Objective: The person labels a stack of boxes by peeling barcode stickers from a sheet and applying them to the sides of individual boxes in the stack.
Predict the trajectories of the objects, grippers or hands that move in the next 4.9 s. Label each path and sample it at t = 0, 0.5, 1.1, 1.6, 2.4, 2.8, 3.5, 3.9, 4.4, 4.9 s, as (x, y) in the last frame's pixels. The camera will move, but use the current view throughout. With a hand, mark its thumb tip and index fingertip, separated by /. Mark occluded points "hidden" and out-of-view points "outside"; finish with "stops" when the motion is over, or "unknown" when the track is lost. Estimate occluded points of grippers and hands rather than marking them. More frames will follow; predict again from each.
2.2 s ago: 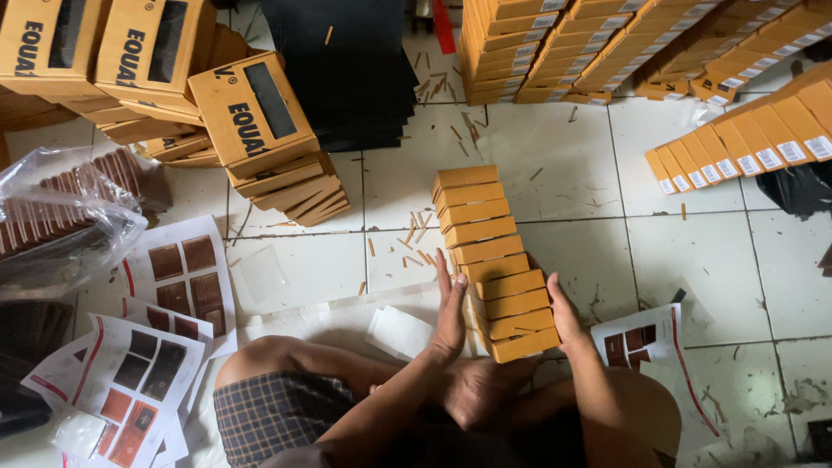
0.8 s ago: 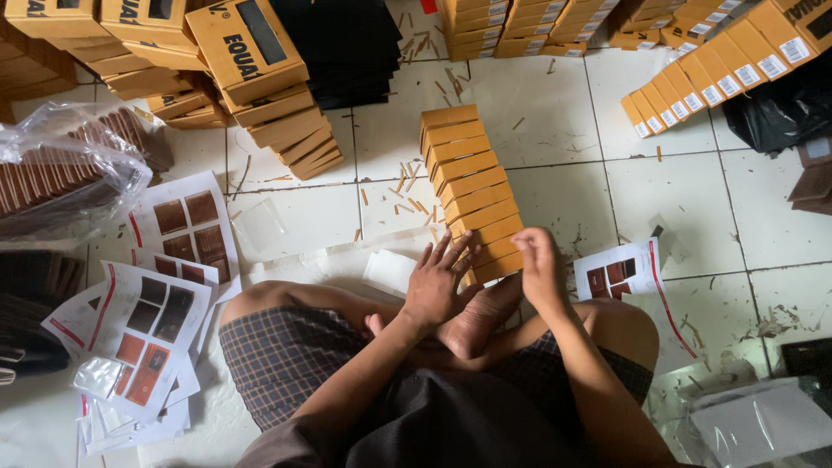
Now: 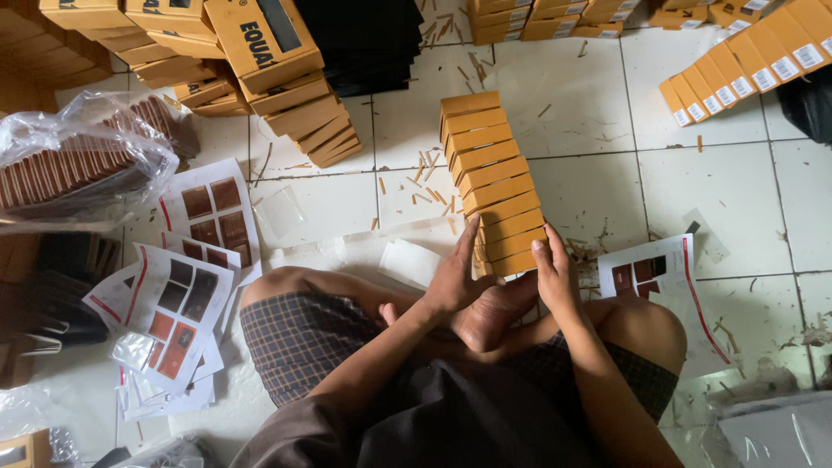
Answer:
white barcode sticker sheet: (410, 263) (410, 263) (416, 288) (439, 285) (448, 304) (421, 291) (376, 267) (404, 266) (429, 271) (430, 273)
left hand: (505, 290)/(478, 220) (413, 298)/(431, 255) (386, 275)/(396, 238) (429, 271)/(437, 272) (435, 281)/(435, 281) (404, 276)/(407, 271) (350, 264)/(349, 256) (379, 259)/(383, 251) (428, 268)/(427, 264) (406, 270)/(406, 266)
right hand: (537, 247)/(547, 230) (520, 284)/(519, 265) (436, 314)/(444, 287) (450, 303)/(459, 273) (490, 312)/(483, 314) (551, 257)/(550, 255) (543, 257)/(544, 255) (543, 258)/(570, 235) (446, 291)/(436, 282) (501, 266)/(502, 267)

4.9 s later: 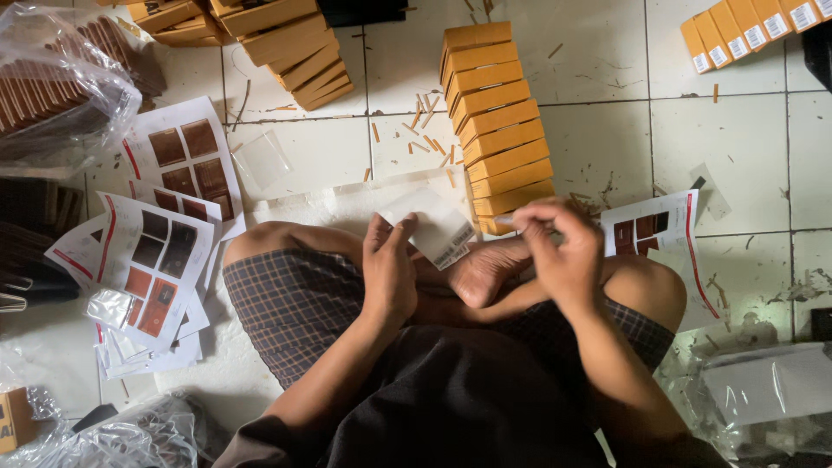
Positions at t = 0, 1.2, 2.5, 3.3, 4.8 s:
white barcode sticker sheet: (432, 227) (418, 228) (441, 239) (409, 239) (437, 215)
barcode sticker: (506, 221) (539, 192) stops
left hand: (410, 224)/(409, 219) (401, 222)/(401, 212) (447, 213)/(439, 216) (402, 218)/(399, 218) (443, 214)/(439, 218)
right hand: (517, 220)/(518, 221) (549, 190)/(547, 189) (485, 245)/(476, 251) (548, 170)/(549, 169) (474, 240)/(456, 244)

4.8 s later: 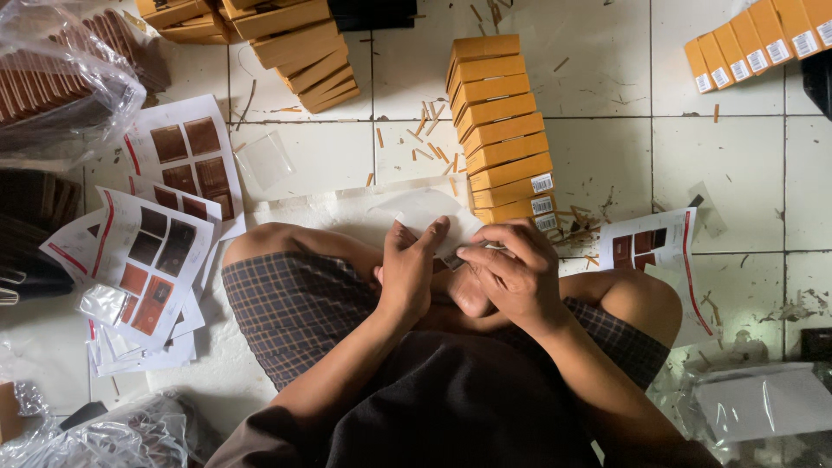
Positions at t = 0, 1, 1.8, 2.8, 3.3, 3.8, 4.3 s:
white barcode sticker sheet: (439, 226) (440, 232) (406, 232) (410, 226) (419, 226) (417, 216) (400, 217)
left hand: (445, 224)/(441, 228) (452, 232)/(448, 230) (390, 220)/(389, 218) (400, 214)/(400, 215) (401, 205)/(411, 207) (445, 219)/(437, 221) (406, 201)/(403, 212)
right hand: (476, 252)/(458, 256) (484, 265)/(463, 272) (550, 164)/(550, 164) (541, 167)/(550, 161) (457, 247)/(456, 223) (464, 243)/(459, 238) (545, 149)/(543, 146)

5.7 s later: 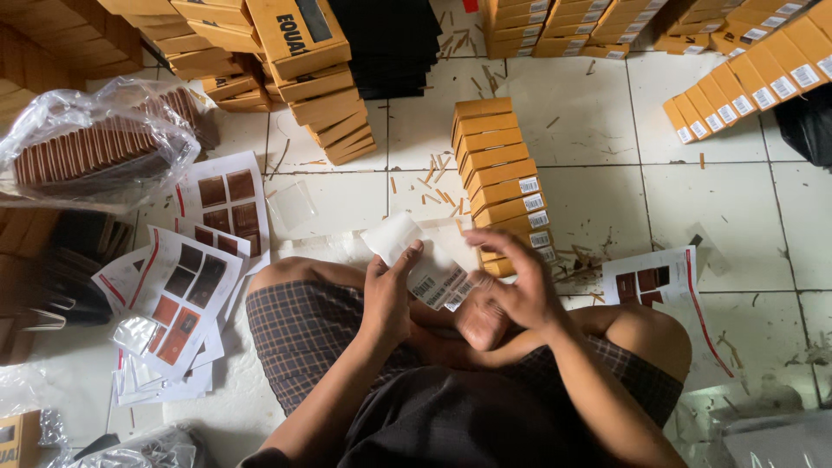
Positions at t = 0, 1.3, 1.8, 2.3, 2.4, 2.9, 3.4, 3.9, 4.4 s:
white barcode sticker sheet: (422, 261) (496, 381) (406, 169) (399, 178) (400, 177) (389, 176) (404, 175) (435, 192) (437, 186)
barcode sticker: hidden hidden (548, 168) (530, 167) (531, 169) (529, 169) (524, 167) stops
left hand: (424, 243)/(421, 248) (486, 354)/(488, 342) (383, 161)/(382, 157) (371, 167)/(370, 172) (365, 168)/(364, 173) (367, 168)/(367, 169) (387, 168)/(392, 169) (414, 169)/(434, 175) (442, 176)/(445, 173)
right hand: (471, 272)/(473, 239) (516, 463)/outside (551, 171)/(554, 165) (536, 168)/(536, 164) (536, 169)/(536, 165) (533, 169)/(535, 165) (525, 171)/(558, 144) (457, 201)/(457, 178) (458, 195)/(453, 177)

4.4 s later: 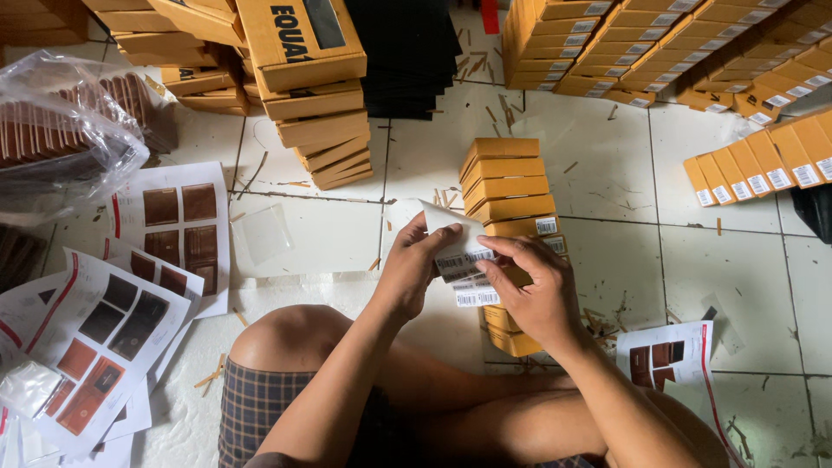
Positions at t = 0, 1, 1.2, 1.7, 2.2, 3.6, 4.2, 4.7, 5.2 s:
white barcode sticker sheet: (454, 250) (428, 228) (428, 231) (429, 229) (430, 225) (433, 227) (435, 226) (431, 219) (429, 226)
left hand: (459, 235)/(461, 229) (403, 205)/(404, 204) (402, 205)/(403, 204) (403, 205)/(405, 206) (434, 208)/(434, 209) (417, 208)/(419, 210) (422, 209)/(427, 210) (444, 202)/(438, 206) (423, 200)/(417, 207)
right hand: (483, 267)/(480, 246) (549, 206)/(549, 201) (548, 206)/(548, 202) (547, 210)/(546, 198) (471, 234)/(470, 211) (545, 189)/(544, 187) (544, 189)/(568, 168) (462, 230)/(460, 216) (510, 187)/(512, 186)

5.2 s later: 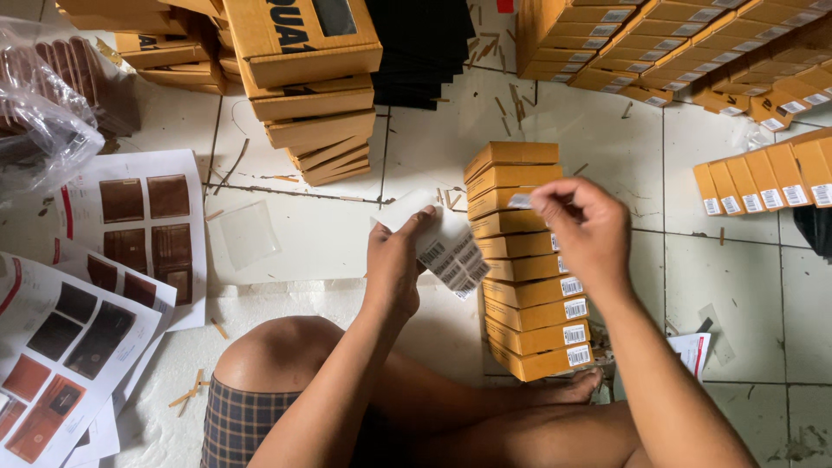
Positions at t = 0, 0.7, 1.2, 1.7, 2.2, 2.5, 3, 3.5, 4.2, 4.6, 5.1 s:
white barcode sticker sheet: (439, 243) (433, 233) (433, 234) (430, 237) (427, 231) (405, 221) (419, 222) (416, 219) (411, 246) (410, 249) (411, 234)
barcode sticker: (521, 200) (547, 174) stops
left hand: (435, 216)/(425, 219) (442, 211)/(427, 216) (443, 211)/(431, 215) (449, 207)/(447, 221) (440, 204)/(431, 227) (419, 201)/(413, 214) (433, 202)/(424, 213) (440, 199)/(427, 211) (424, 251)/(390, 199) (423, 265)/(397, 217) (499, 212)/(467, 169)
right hand: (534, 205)/(537, 203) (558, 175)/(557, 171) (552, 178)/(575, 158) (460, 246)/(455, 237) (462, 250)/(454, 253) (560, 158)/(558, 156) (561, 152)/(559, 149) (555, 155)/(556, 153) (532, 188)/(554, 138) (546, 309)/(572, 246) (564, 433)/(574, 344)

